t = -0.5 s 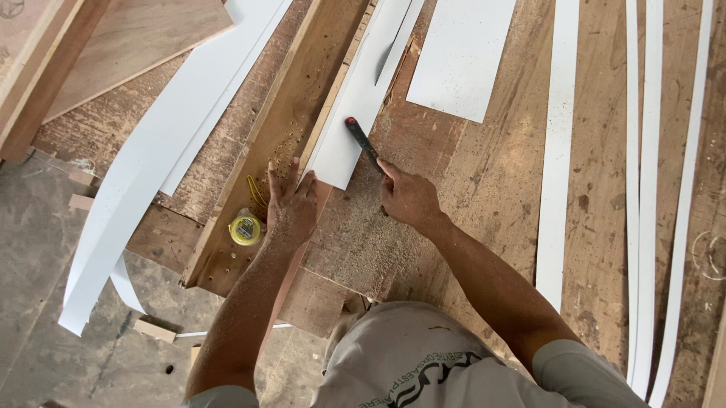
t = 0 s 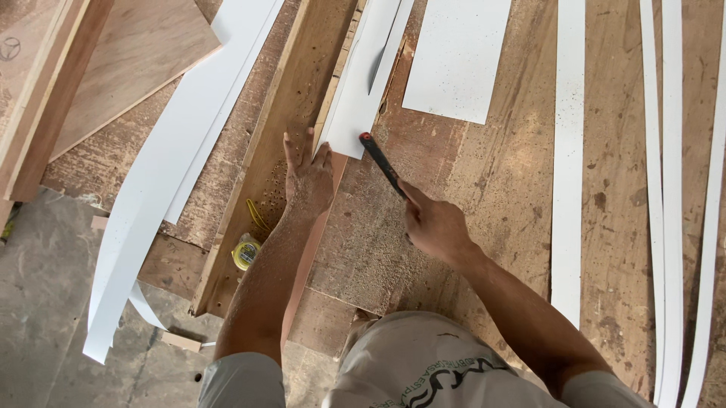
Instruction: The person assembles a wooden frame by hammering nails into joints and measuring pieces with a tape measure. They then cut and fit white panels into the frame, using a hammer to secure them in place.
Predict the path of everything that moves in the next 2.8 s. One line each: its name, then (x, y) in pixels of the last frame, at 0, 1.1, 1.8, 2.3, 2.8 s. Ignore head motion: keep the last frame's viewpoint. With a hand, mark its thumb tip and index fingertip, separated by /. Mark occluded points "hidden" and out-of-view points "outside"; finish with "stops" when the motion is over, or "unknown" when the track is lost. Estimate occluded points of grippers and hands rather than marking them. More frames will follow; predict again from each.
hammer with black and red handle: (395, 181) (472, 242) (477, 248) stops
left hand: (331, 177)/(330, 156) (350, 112)/(352, 91) (329, 226)/(327, 224) (329, 230)/(328, 237) (329, 230)/(330, 235)
right hand: (410, 213)/(400, 189) (481, 277)/(485, 246) (486, 87)/(495, 113) outside outside

